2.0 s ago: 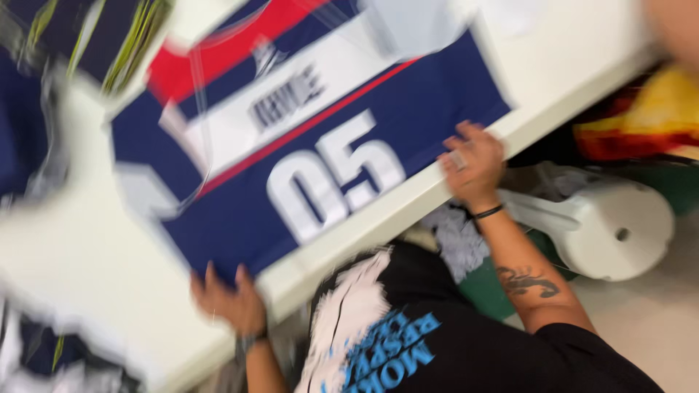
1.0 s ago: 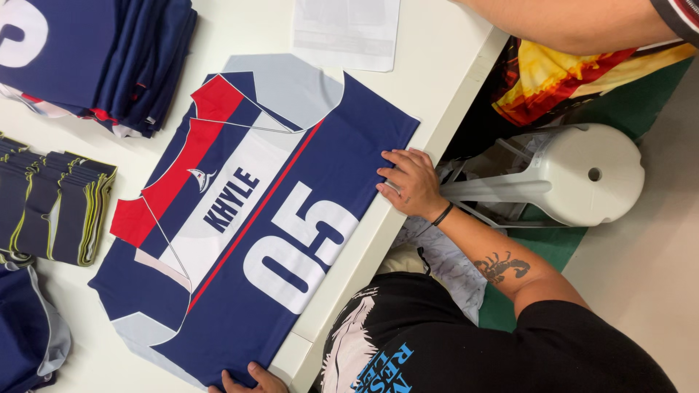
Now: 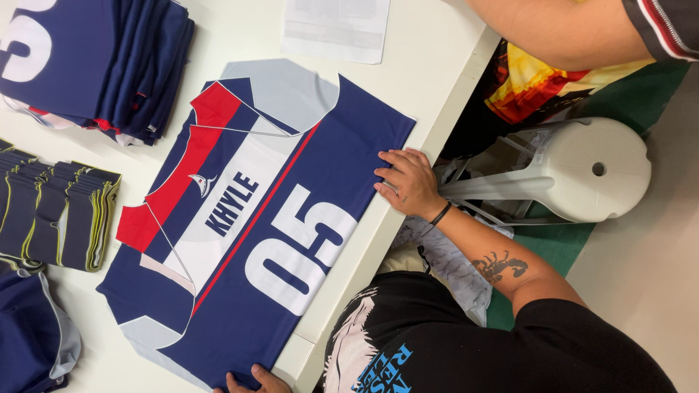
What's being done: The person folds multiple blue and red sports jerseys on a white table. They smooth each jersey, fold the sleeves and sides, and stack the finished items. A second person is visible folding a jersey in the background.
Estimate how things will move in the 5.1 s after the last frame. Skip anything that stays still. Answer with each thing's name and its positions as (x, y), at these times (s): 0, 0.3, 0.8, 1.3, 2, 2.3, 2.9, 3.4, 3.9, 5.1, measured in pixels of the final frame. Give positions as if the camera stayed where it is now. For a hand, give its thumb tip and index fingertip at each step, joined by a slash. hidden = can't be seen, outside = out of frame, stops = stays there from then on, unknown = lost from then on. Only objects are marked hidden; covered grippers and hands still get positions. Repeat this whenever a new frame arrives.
navy and red KHYLE 05 jersey: (260, 229) (260, 229) (260, 229) (253, 223) (237, 229) (249, 223) (259, 220) (233, 236) (215, 236) (125, 202)
left hand: (252, 362)/(221, 374) (253, 361)/(221, 373) (265, 358)/(247, 355) (264, 349)/(260, 346) (248, 351)/(243, 349) (274, 353)/(251, 343) (250, 382)/outside (240, 271)/(221, 269) (289, 285)/(243, 287) outside
right hand: (375, 186)/(378, 173) (377, 184)/(378, 172) (373, 194)/(360, 186) (357, 205)/(352, 190) (319, 221)/(302, 226) (382, 155)/(362, 154) (412, 130)/(421, 109) (276, 205)/(272, 194) (230, 218)/(202, 187) (224, 21)/(220, 1)

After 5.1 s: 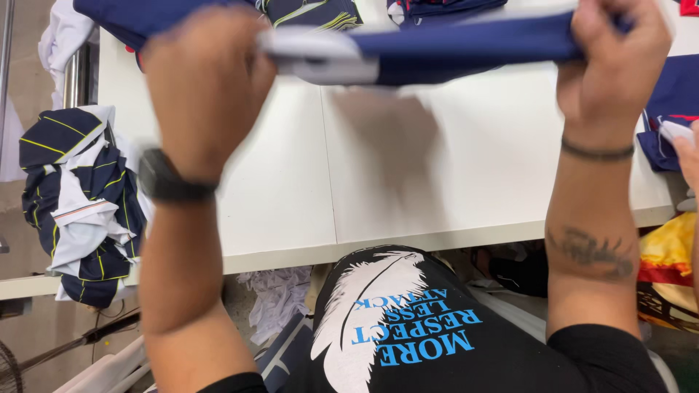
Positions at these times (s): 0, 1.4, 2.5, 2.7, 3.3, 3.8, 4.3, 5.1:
navy and red KHYLE 05 jersey: (404, 49) (388, 174) outside outside outside outside outside hidden
navy and red PALULAN 2 jersey: hidden outside outside outside outside outside (402, 123) (381, 193)
left hand: (259, 88)/(264, 78) (339, 166)/(334, 147) outside (407, 103)/(401, 78) (394, 118)/(388, 101) (403, 112)/(397, 96) (329, 146)/(333, 137) (350, 264)/(349, 260)
right hand: (581, 28)/(593, 17) (429, 155)/(438, 139) (649, 1)/outside (542, 71)/(570, 57) outside outside (416, 179)/(419, 146) (441, 251)/(436, 241)

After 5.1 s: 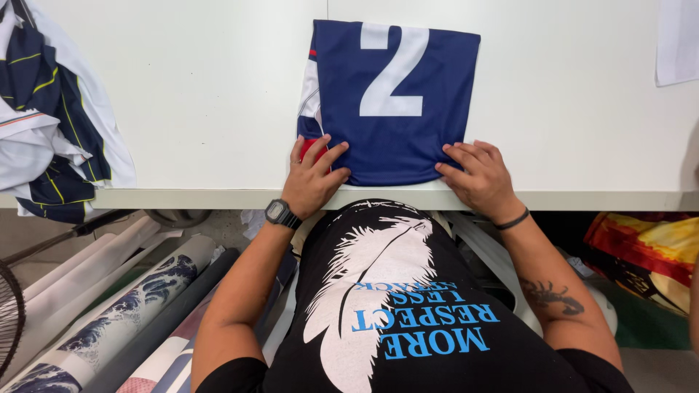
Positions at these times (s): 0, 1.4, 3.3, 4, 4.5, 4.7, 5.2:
navy and red PALULAN 2 jersey: (390, 104) (432, 76) (397, 112) stops
left hand: (346, 177)/(345, 173) outside (321, 102)/(301, 74) (322, 160)/(292, 123) (318, 149)/(292, 116) (316, 144)/(291, 113) (306, 138)/(291, 109)
right hand: (442, 177)/(440, 166) outside (497, 138)/(519, 106) (455, 157)/(471, 135) (470, 140)/(483, 122) (469, 136)/(481, 119) (479, 126)/(486, 114)

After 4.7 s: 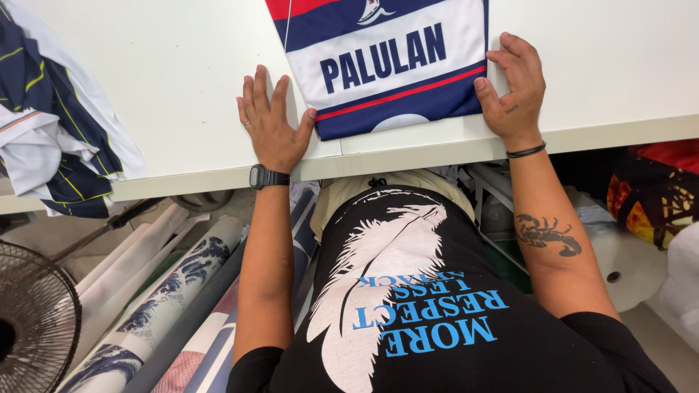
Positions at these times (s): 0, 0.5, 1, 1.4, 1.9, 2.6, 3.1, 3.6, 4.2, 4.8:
navy and red PALULAN 2 jersey: (384, 59) (384, 59) (384, 59) (383, 34) (389, 5) (345, 14) (341, 17) (283, 35) (317, 22) (327, 33)
left hand: (315, 109)/(285, 79) (305, 104)/(285, 75) (305, 106)/(285, 76) (304, 101)/(283, 77) (289, 73)/(282, 73) (375, 126)/(397, 94) (236, 208)/(230, 167) (91, 132)/(67, 118) (144, 2)/outside (188, 112)/(153, 92)
right hand: (476, 76)/(490, 55) (487, 63)/(495, 49) (489, 61)/(496, 49) (479, 73)/(488, 56) (450, 60)/(470, 24) (406, 127)/(396, 115) (448, 20)/(430, 14) outside outside (553, 14)/outside

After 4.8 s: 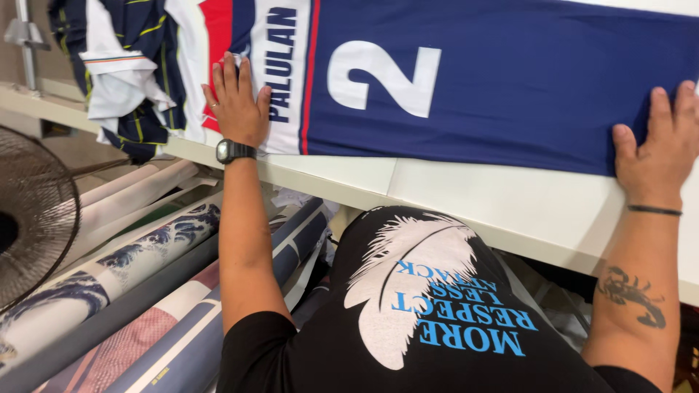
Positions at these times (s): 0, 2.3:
navy and red PALULAN 2 jersey: (448, 87) (467, 29)
left hand: (266, 88)/(243, 59) (246, 41)/(251, 41)
right hand: (621, 138)/(660, 107) outside

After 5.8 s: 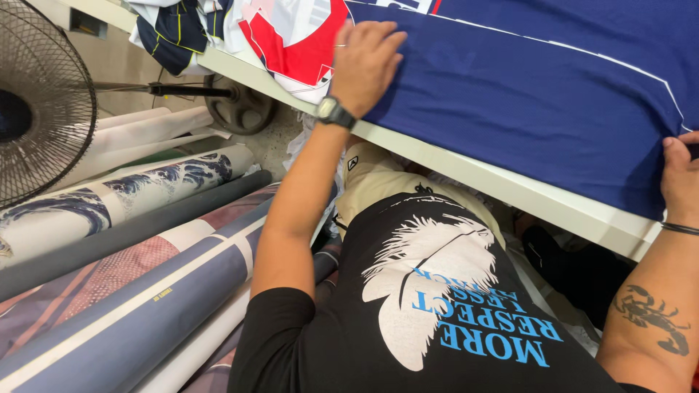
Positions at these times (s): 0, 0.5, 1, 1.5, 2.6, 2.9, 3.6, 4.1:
navy and red PALULAN 2 jersey: (481, 82) (505, 70) (470, 107) (461, 110) (490, 96) (471, 119) (446, 135) (445, 139)
left hand: (395, 59)/(400, 36) (406, 67)/(403, 62) (347, 172)/(356, 162) (343, 200)/(343, 188) (368, 104)/(366, 98) (343, 160)/(343, 156) (342, 175)/(342, 173) (344, 175)/(343, 171)

